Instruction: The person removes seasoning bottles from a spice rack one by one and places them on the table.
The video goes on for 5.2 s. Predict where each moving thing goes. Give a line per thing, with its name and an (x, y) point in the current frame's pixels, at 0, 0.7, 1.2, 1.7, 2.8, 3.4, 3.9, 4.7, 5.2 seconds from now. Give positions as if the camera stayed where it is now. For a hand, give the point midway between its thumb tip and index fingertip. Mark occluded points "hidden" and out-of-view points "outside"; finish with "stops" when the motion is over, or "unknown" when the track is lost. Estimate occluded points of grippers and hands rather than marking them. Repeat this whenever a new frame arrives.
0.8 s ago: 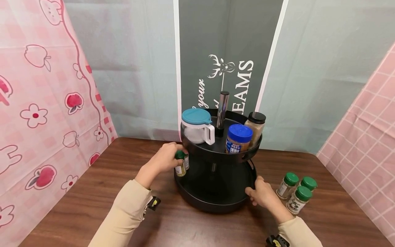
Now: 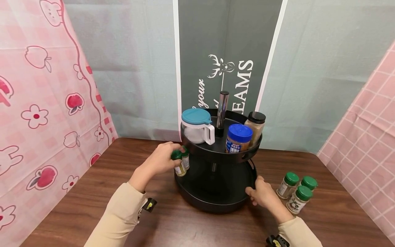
green-capped spice bottle with yellowish contents: (178, 163) (168, 163) (160, 165) (150, 168) (143, 173) (143, 173) (141, 173) (144, 176) (144, 176)
left hand: (185, 158) (173, 159) (164, 162) (154, 165) (146, 169) (146, 169) (145, 168) (152, 164) (156, 163)

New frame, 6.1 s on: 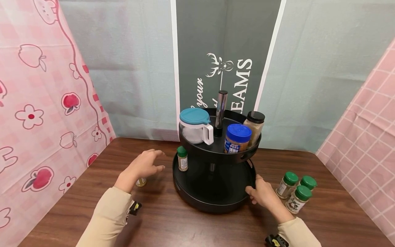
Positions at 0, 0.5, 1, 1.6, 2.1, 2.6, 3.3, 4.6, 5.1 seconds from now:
green-capped spice bottle with white label: (183, 159) (183, 159) (183, 159) (183, 160) (182, 161) (182, 161) (177, 155) (161, 162) (158, 172)
left hand: (167, 162) (175, 159) (181, 154) (188, 156) (185, 155) (187, 157) (183, 149) (166, 157) (162, 167)

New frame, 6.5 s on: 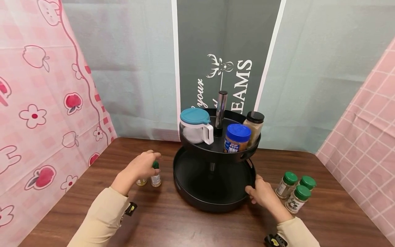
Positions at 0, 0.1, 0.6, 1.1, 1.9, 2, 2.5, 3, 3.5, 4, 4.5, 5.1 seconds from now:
left hand: (162, 166) (163, 166) (166, 161) (170, 148) (174, 129) (175, 126) (187, 118) (201, 115) (206, 118) (208, 120) stops

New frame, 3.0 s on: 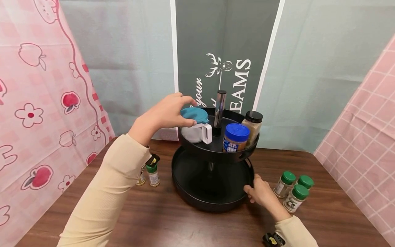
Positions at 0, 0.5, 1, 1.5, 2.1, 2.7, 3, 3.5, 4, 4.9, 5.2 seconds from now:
clear seasoning pot with teal lid and white handle: (194, 126) (195, 126) (195, 127) (194, 126) (195, 127) (197, 117) (195, 117) (190, 119) (177, 120) (153, 136) (148, 142)
left hand: (199, 115) (205, 118) (207, 120) (207, 120) (208, 120) (209, 108) (208, 108) (202, 111) (189, 113) (163, 129) (159, 135)

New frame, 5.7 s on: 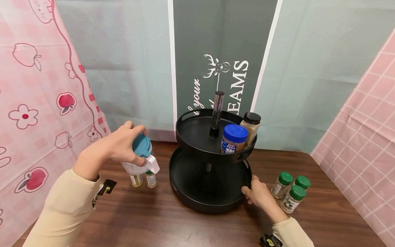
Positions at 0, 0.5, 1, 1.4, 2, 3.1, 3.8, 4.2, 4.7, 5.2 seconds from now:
clear seasoning pot with teal lid and white handle: (138, 156) (132, 169) (126, 179) (119, 184) (113, 186) (111, 188) (109, 187) stops
left hand: (148, 150) (141, 165) (134, 174) (128, 177) (120, 180) (117, 184) (119, 184) (121, 183) (123, 176) (131, 171)

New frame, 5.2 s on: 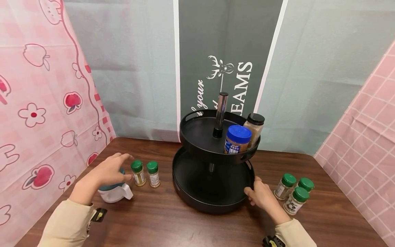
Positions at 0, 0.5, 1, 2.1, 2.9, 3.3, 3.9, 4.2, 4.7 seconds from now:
left hand: (135, 170) (147, 166) (160, 168) (176, 168) (177, 171) stops

